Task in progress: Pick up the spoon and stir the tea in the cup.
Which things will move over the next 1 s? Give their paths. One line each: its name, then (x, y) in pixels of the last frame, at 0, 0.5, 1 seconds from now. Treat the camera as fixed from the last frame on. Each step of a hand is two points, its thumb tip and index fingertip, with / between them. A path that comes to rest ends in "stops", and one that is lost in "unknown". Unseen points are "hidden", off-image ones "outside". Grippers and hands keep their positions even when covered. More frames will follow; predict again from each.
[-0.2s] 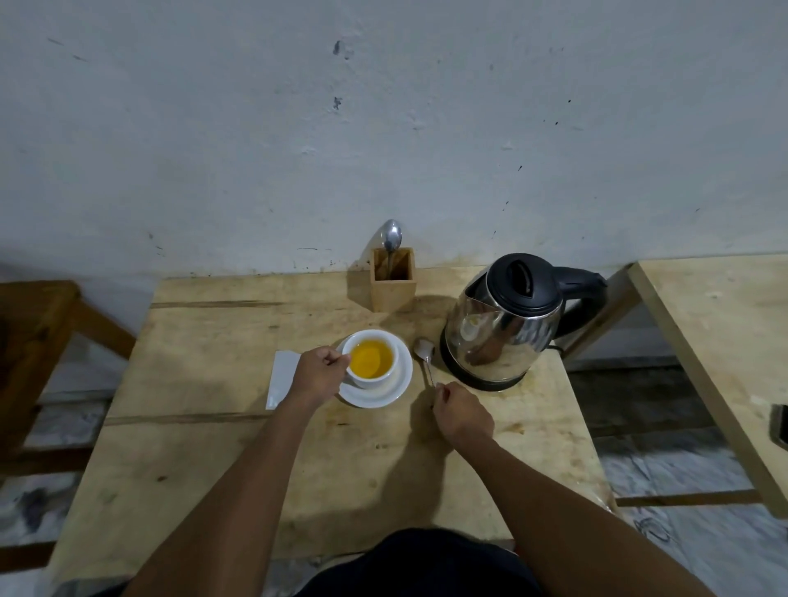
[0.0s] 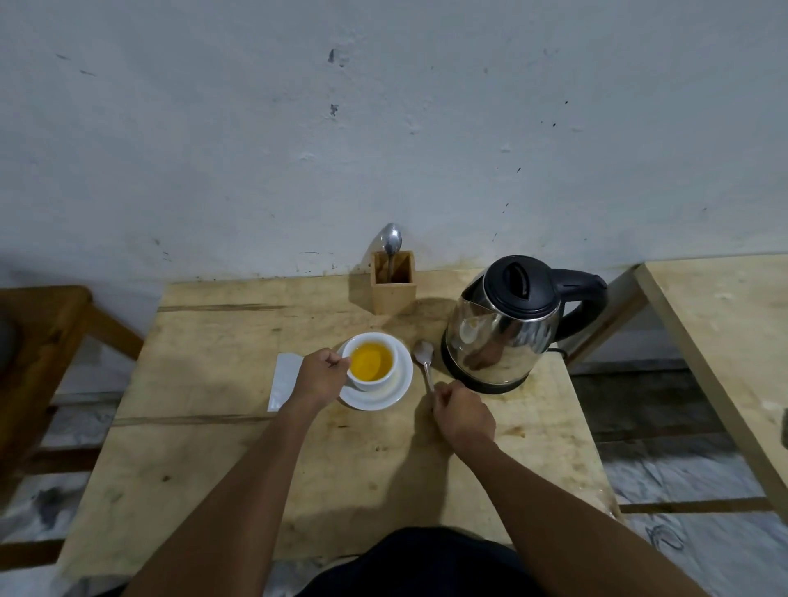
right hand: (440, 388)/(446, 399) (431, 390)/(436, 397) (421, 385)/(432, 400)

